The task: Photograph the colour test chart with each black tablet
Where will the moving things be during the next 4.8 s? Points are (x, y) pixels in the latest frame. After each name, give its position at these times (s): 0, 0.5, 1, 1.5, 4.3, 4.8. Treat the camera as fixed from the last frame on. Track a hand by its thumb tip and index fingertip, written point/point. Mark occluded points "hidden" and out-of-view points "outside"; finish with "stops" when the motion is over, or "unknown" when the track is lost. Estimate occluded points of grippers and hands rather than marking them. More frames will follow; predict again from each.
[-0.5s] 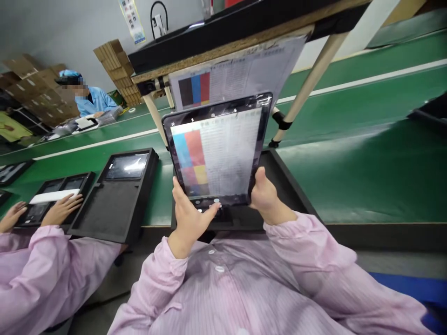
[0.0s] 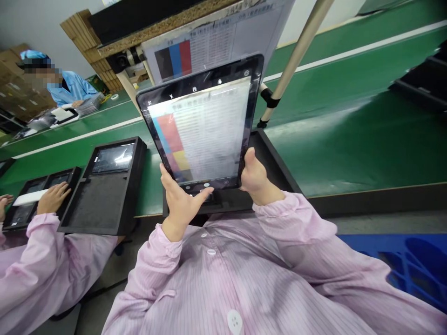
black tablet: (203, 130) (196, 146) (231, 159) (257, 168) stops
black tablet: (208, 195) (208, 195) (208, 195) (208, 195) (184, 150) (200, 138)
left hand: (213, 187)/(159, 164) (160, 180)/(155, 160) (192, 170)/(184, 159) (232, 163)/(232, 162) (189, 178)/(153, 160) (202, 182)/(156, 160)
right hand: (249, 145)/(211, 153) (253, 147)/(216, 145) (278, 136)/(280, 95) (304, 129)/(274, 131) unknown

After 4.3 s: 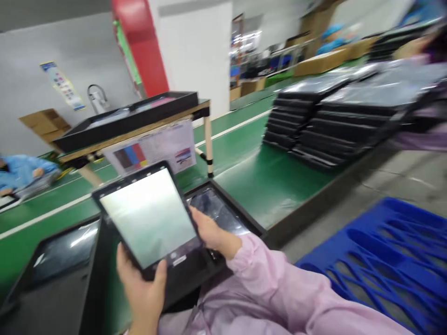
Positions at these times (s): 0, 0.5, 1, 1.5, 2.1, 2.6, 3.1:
black tablet: (149, 221) (160, 209) (161, 207) (157, 210) (169, 228) (171, 240) (172, 249)
left hand: (159, 255)/(117, 245) (173, 254)/(120, 245) (179, 255)/(121, 248) (169, 258)/(123, 246) (138, 255)/(135, 238) unknown

